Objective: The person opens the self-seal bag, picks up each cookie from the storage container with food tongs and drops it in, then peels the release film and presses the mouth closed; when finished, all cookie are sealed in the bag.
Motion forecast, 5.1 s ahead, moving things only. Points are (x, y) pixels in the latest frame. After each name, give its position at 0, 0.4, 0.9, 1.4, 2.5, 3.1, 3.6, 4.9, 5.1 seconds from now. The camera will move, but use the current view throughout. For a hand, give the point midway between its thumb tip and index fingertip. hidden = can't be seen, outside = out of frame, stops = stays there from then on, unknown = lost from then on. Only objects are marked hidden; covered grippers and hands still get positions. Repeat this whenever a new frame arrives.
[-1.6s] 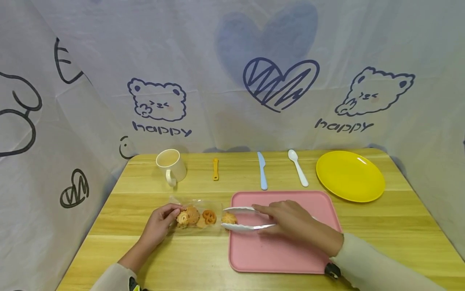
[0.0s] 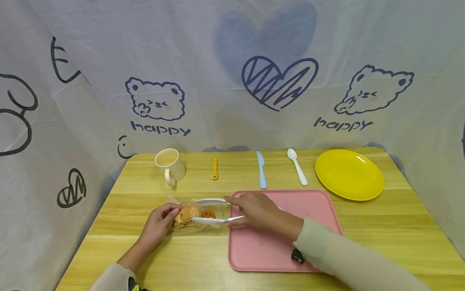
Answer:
white-tipped metal food tongs: (234, 210) (251, 212) (276, 218) (308, 225) (383, 246) (393, 250) (400, 251) stops
left hand: (183, 205) (183, 205) (183, 205) (184, 205) (183, 205) (183, 205) (185, 205) (218, 196) (220, 200)
right hand: (225, 208) (240, 210) (265, 214) (296, 220) (371, 232) (385, 236) (387, 235) (225, 200) (222, 203)

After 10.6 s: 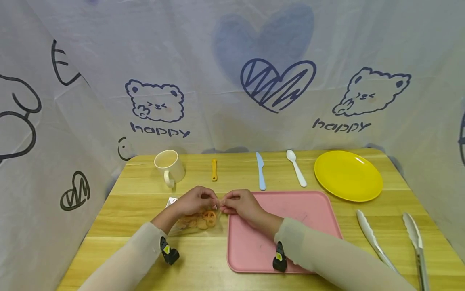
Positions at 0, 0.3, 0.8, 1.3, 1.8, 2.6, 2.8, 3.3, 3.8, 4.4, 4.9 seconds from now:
thin clear release film strip: hidden (221, 206) (223, 219) (230, 221) (236, 221) (323, 225) (329, 228) (344, 232) (358, 236) (358, 227) hidden
right hand: (221, 199) (222, 199) (228, 206) (242, 210) (251, 212) (326, 205) (349, 207) (358, 216) (343, 211) (345, 207) (331, 201)

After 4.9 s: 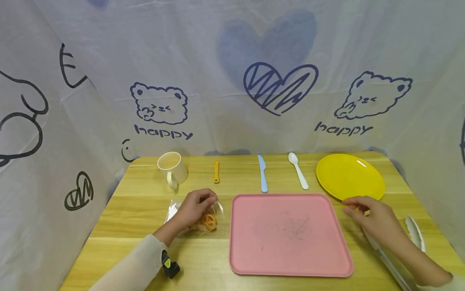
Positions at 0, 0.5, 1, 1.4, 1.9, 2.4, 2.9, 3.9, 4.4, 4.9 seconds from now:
clear self-seal bag of cookies: (199, 221) (201, 218) (201, 221) (202, 206) (203, 208) (205, 204) (205, 209) stops
left hand: (217, 196) (208, 189) (202, 184) (188, 175) (179, 183) (180, 192) (180, 193) (180, 190) (185, 188) (201, 193)
right hand: (334, 203) (245, 217) (211, 217) (218, 204) (221, 192) (218, 188) (221, 182) (224, 185) (215, 185) (206, 193)

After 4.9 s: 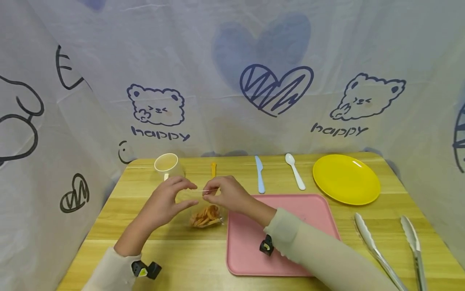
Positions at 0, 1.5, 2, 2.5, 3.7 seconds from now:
clear self-seal bag of cookies: (203, 210) (203, 212) (201, 224) (202, 242) hidden
left hand: (197, 194) (184, 195) (181, 199) (184, 210) unknown
right hand: (203, 194) (215, 194) (212, 203) (212, 215) unknown

